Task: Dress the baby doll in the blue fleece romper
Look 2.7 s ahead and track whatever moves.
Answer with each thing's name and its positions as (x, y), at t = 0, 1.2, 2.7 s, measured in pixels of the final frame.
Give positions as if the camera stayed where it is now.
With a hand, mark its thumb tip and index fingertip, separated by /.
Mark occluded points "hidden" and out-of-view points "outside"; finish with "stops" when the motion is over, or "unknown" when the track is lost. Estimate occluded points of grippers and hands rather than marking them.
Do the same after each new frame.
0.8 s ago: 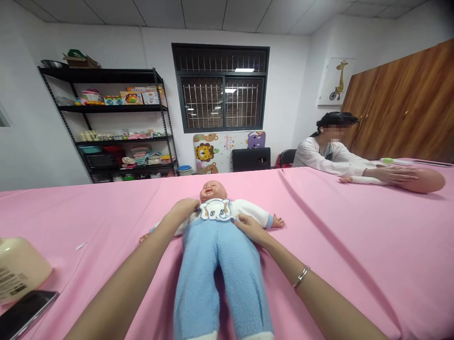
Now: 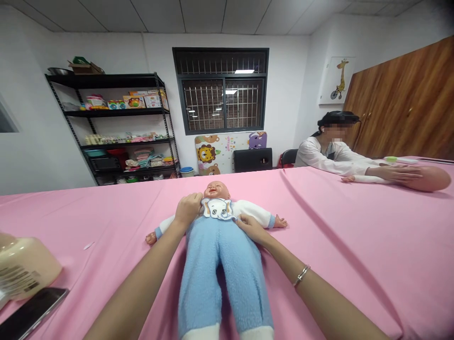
blue fleece romper: (221, 252) (221, 251) (223, 242)
left hand: (201, 203)/(203, 203) (200, 229)/(191, 225) unknown
right hand: (233, 219)/(236, 226) (238, 222)/(247, 232) (244, 214)/(249, 221)

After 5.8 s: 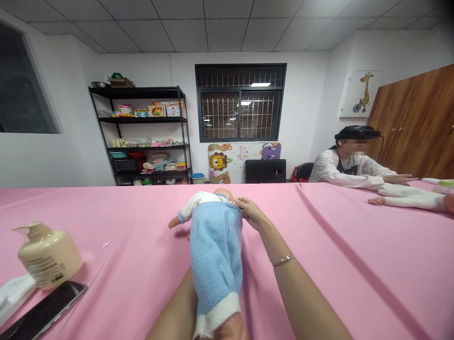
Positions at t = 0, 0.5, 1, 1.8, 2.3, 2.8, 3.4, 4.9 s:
baby doll in white top: (211, 208) (213, 208) (237, 215) (226, 216) stops
blue fleece romper: (216, 253) (214, 251) (246, 265) (232, 255) (232, 251) (234, 252) (231, 249) (229, 254)
right hand: (232, 200)/(234, 205) (228, 211)/(231, 216) (227, 201)/(241, 179) (238, 212)/(238, 208) (258, 211)/(257, 219) (253, 226)/(251, 229) (225, 327)/(227, 311) (249, 228)/(247, 223)

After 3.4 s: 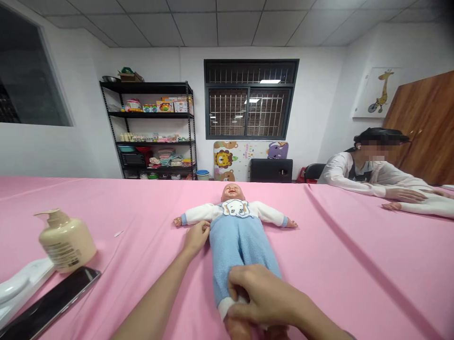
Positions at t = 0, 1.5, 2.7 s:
left hand: (208, 229)/(211, 228) (214, 223)/(215, 221) (201, 220)/(201, 219)
right hand: (235, 321)/(237, 305) (257, 225)/(255, 221) (256, 228)/(253, 224)

